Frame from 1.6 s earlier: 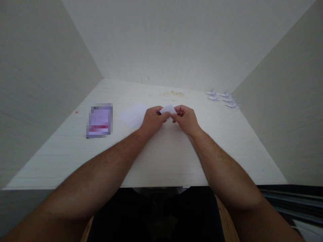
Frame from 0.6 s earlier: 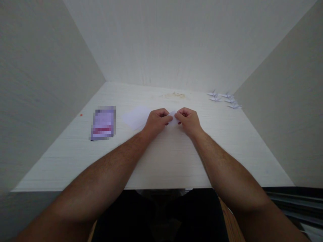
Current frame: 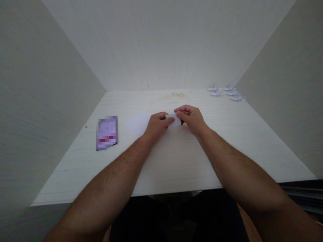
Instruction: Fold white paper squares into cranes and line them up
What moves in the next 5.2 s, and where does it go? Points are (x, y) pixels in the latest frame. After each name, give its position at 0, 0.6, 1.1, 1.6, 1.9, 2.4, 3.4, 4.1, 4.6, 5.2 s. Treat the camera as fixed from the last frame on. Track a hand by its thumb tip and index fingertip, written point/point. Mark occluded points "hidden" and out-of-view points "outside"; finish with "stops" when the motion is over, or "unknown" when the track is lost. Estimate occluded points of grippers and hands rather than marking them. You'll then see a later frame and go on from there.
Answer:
small folded white paper: (174, 120) (169, 114) (169, 114) (170, 116) (171, 117) (173, 115) (172, 117) (168, 115) (172, 118) (173, 117)
left hand: (174, 119)/(171, 121) (168, 113)/(165, 117) (167, 114)/(165, 118) (170, 117)/(167, 119) (171, 118)/(168, 121) (174, 120)/(171, 122) (173, 118)/(171, 120) (172, 118)/(168, 109) (173, 118)/(172, 113) (172, 115)/(172, 111)
right hand: (176, 114)/(176, 113) (176, 114)/(174, 111) (178, 115)/(174, 113) (174, 122)/(174, 121) (174, 120)/(175, 120) (175, 116)/(178, 116) (177, 115)/(178, 114) (176, 115)/(176, 117) (176, 115)/(177, 113) (177, 113)/(178, 112)

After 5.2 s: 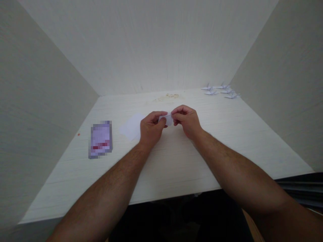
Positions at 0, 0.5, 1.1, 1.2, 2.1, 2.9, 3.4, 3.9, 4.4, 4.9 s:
left hand: (166, 118)/(167, 114) (167, 119)/(168, 114) (165, 119)/(164, 116) (166, 118)/(164, 116) (164, 118)/(159, 111) (166, 117)/(166, 119) (167, 119)/(167, 122) (169, 121)/(169, 126) (170, 121)/(168, 127) (168, 119)/(167, 123)
right hand: (172, 115)/(173, 114) (172, 116)/(171, 115) (172, 116)/(172, 115) (172, 117)/(172, 115) (169, 117)/(172, 116) (166, 120)/(170, 121) (171, 115)/(171, 114) (171, 118)/(171, 119) (172, 118)/(171, 120) (168, 119)/(171, 118)

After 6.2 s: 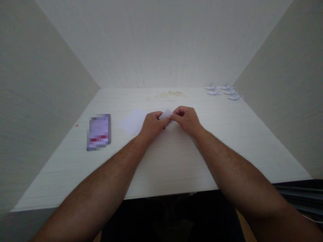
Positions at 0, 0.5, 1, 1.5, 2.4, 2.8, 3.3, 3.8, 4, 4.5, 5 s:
left hand: (171, 118)/(167, 124) (171, 119)/(166, 125) (171, 121)/(169, 125) (172, 118)/(167, 121) (171, 119)/(167, 123) (171, 118)/(168, 122) (171, 120)/(168, 123) (169, 116)/(167, 118) (168, 115)/(165, 117) (169, 116)/(166, 115) (163, 112)/(163, 107)
right hand: (171, 116)/(173, 118) (171, 116)/(173, 117) (173, 113)/(176, 115) (176, 110)/(178, 112) (172, 111)/(175, 113) (171, 116)/(175, 118) (174, 112)/(176, 115) (173, 111)/(176, 115) (172, 112)/(175, 115) (170, 114)/(173, 114) (173, 115)/(170, 112)

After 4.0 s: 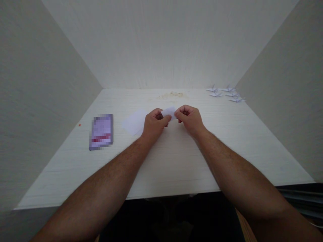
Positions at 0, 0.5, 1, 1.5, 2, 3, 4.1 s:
left hand: (171, 116)/(167, 118) (171, 117)/(168, 116) (166, 112)/(166, 108) (170, 115)/(165, 114) (171, 118)/(168, 115) (173, 119)/(169, 117) (173, 119)/(172, 117)
right hand: (175, 113)/(177, 116) (173, 114)/(175, 115) (175, 116)/(172, 113) (172, 120)/(172, 116) (174, 113)/(177, 114) (178, 111)/(180, 113) (174, 116)/(179, 112)

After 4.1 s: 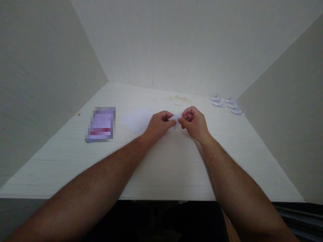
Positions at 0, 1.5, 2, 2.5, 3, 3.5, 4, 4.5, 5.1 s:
small folded white paper: (176, 119) (172, 118) (172, 118) (171, 117) (169, 117) (170, 117) (171, 118) (170, 121) (172, 123)
left hand: (176, 122)/(176, 120) (173, 116)/(171, 119) (173, 116)/(171, 119) (177, 118)/(172, 119) (174, 115)/(170, 117) (175, 116)/(170, 117) stops
right hand: (178, 119)/(183, 116) (175, 120)/(177, 125) (176, 121)/(178, 125) (175, 121)/(178, 126) (175, 121)/(177, 126) (177, 119)/(177, 122) (178, 120)/(178, 123) stops

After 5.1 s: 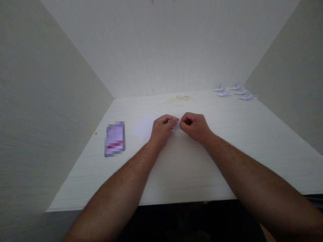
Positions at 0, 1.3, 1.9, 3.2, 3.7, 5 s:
right hand: (181, 123)/(183, 126) (180, 117)/(183, 119) (179, 120)/(181, 121) (181, 122)/(177, 124) (181, 122)/(178, 122) (179, 121)/(183, 125)

